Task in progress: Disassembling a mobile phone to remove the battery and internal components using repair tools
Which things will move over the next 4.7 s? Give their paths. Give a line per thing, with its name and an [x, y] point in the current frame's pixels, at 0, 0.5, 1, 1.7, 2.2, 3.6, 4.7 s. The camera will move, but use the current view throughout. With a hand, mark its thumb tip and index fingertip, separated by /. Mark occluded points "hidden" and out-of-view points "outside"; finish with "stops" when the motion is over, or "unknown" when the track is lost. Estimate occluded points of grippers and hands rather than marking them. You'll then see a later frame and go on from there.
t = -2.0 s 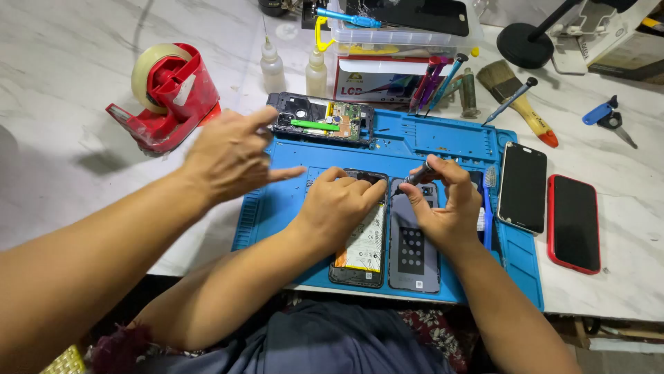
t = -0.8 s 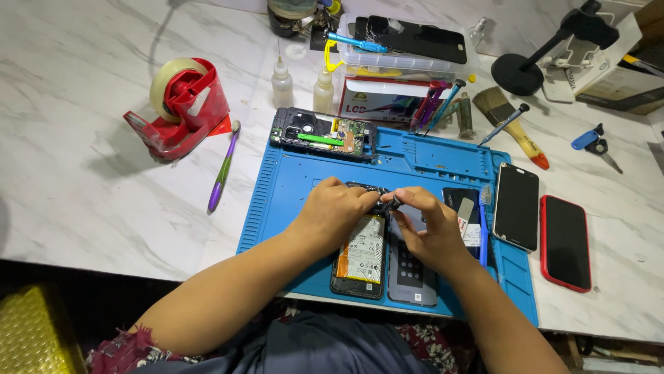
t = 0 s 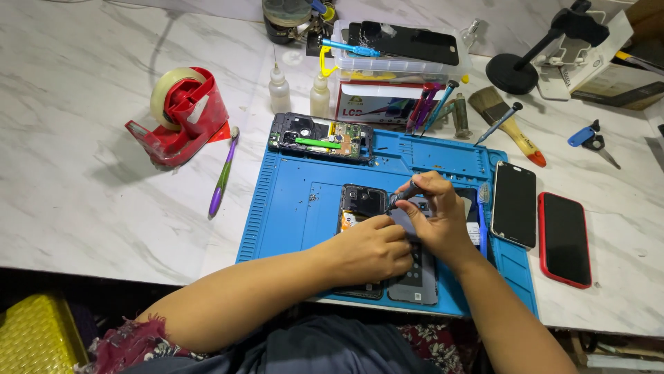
dark precision screwdriver with ribbed grip: [404, 193] [396, 198] [393, 201] [384, 209] [398, 197] [405, 193] [423, 180]
left hand: [404, 252]/[404, 259] [389, 204]/[400, 191] [399, 215]/[391, 193] [367, 203]/[401, 168] [397, 213]/[406, 151] [369, 198]/[388, 180] [385, 210]/[385, 204]
right hand: [401, 201]/[415, 179] [412, 196]/[402, 184] [412, 199]/[396, 189] [407, 205]/[384, 195] [422, 196]/[407, 180] [395, 204]/[414, 176] [415, 184]/[446, 166]

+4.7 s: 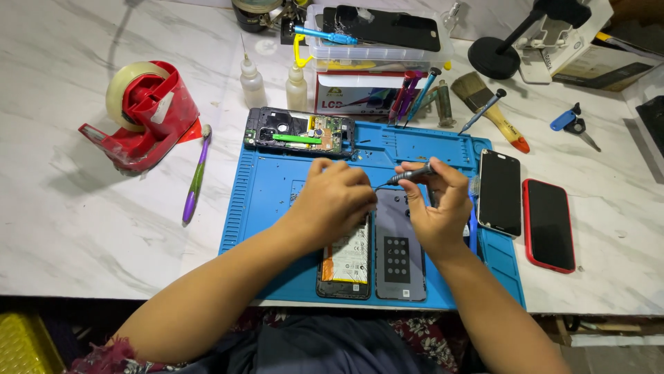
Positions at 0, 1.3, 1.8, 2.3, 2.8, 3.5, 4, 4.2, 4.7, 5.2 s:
dark precision screwdriver with ribbed grip: [408, 175] [380, 179] [383, 180] [388, 179] [388, 178] [386, 176] [382, 175] [380, 175] stops
left hand: [370, 207]/[370, 200] [331, 188]/[334, 183] [332, 189]/[330, 183] [331, 188]/[330, 182] [330, 188]/[330, 182] [329, 187]/[331, 181] [327, 185]/[329, 181] [327, 186]/[328, 183] [324, 184]/[326, 182] [322, 182]/[328, 180]
right hand: [399, 179]/[431, 160] [379, 185]/[389, 161] [380, 189]/[390, 162] [386, 187]/[405, 159] [381, 187]/[400, 162] [380, 187]/[397, 167] [378, 186]/[389, 156] [375, 185]/[388, 159] [367, 185]/[377, 157] [369, 190]/[383, 160]

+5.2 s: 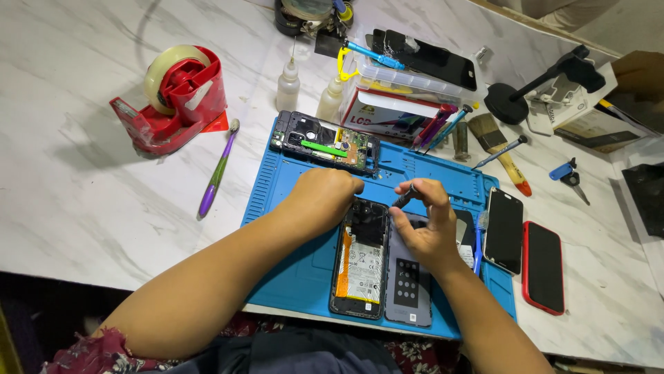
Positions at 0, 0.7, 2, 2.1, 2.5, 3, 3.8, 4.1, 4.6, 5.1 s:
dark precision screwdriver with ribbed grip: [405, 198] [413, 192] [413, 190] [413, 190] [411, 194] [413, 191] [407, 191] [408, 190] [412, 188] [417, 186]
left hand: [347, 194]/[352, 193] [363, 202]/[365, 193] [389, 204]/[384, 207] [381, 193]/[378, 194] [378, 185]/[377, 186] [364, 195]/[364, 191] [352, 191]/[355, 185] [352, 191]/[355, 186] [353, 193]/[357, 188] [358, 197]/[362, 191]
right hand: [394, 210]/[416, 183] [404, 204]/[429, 175] [402, 199]/[429, 174] [402, 198]/[429, 174] [397, 201]/[427, 181] [401, 200]/[430, 179] [402, 197]/[418, 173] [407, 196]/[423, 171] [411, 197]/[430, 170] [406, 195]/[435, 169]

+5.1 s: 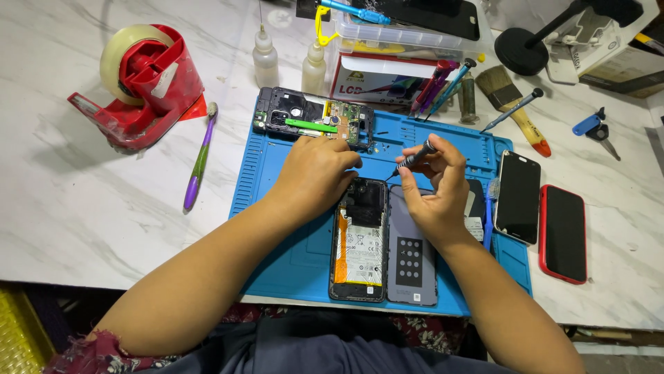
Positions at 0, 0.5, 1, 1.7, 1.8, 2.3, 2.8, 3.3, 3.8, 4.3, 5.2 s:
dark precision screwdriver with ribbed grip: [413, 159] [412, 165] [384, 158] [387, 154] [387, 156] [384, 162] [381, 162] [382, 163] [367, 166] [382, 161] [380, 157]
left hand: [351, 175]/[354, 168] [364, 178]/[360, 174] [351, 162]/[346, 161] [372, 176]/[363, 175] [358, 156]/[354, 155] [346, 152]/[342, 152] [332, 197]/[332, 181] [336, 200]/[334, 184] [338, 202]/[337, 184] stops
right hand: [401, 169]/[431, 138] [400, 176]/[445, 151] [374, 170]/[399, 135] [378, 169]/[407, 137] [376, 169]/[405, 137] [370, 173]/[403, 144] [365, 174]/[395, 148] [364, 173]/[397, 145] [359, 177]/[372, 144] [366, 174]/[400, 140] [375, 169]/[399, 132]

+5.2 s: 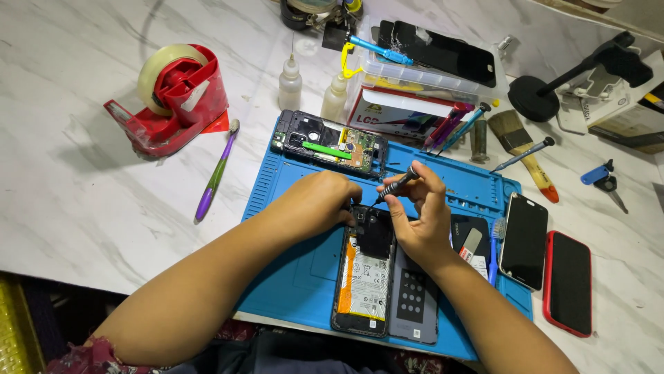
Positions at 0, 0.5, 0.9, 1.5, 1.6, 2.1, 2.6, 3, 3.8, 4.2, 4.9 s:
dark precision screwdriver with ribbed grip: [394, 186] [397, 193] [385, 198] [381, 198] [381, 199] [366, 203] [368, 203] [376, 191] [356, 196] [364, 191] [370, 191]
left hand: [349, 223]/[351, 206] [349, 200]/[346, 202] [339, 196]/[345, 192] [342, 210]/[354, 198] [342, 211]/[355, 199] [342, 210]/[351, 196] [342, 210]/[361, 186] [342, 208]/[366, 176] [344, 208]/[351, 189] [341, 208]/[355, 187] [338, 205]/[360, 170]
right hand: [387, 197]/[415, 164] [387, 203]/[427, 180] [376, 207]/[408, 184] [373, 207]/[402, 184] [371, 208]/[402, 187] [366, 210]/[378, 187] [365, 210]/[379, 190] [371, 201]/[393, 174] [353, 210]/[359, 177] [354, 204]/[371, 170] [364, 198]/[380, 172]

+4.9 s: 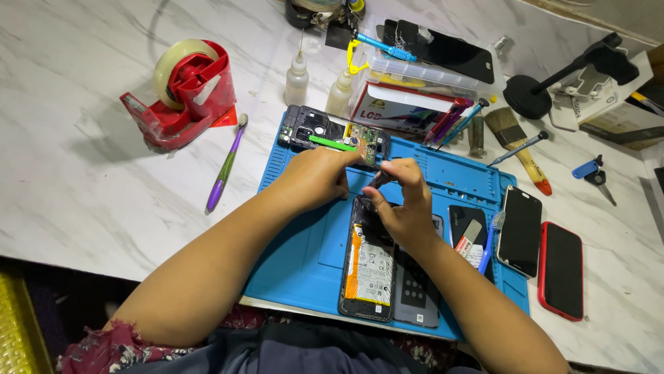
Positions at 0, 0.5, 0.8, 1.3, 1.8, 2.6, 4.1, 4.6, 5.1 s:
left hand: [345, 196]/[366, 162] [349, 197]/[364, 170] [348, 198]/[365, 173] [349, 201]/[368, 175] [348, 201]/[370, 171] [349, 200]/[363, 179] stops
right hand: [370, 188]/[386, 163] [369, 192]/[385, 156] [382, 185]/[400, 155] [374, 188]/[398, 165] [371, 189]/[397, 167] [366, 196]/[391, 167] [374, 189]/[393, 163] [376, 187]/[403, 158] [372, 190]/[395, 163]

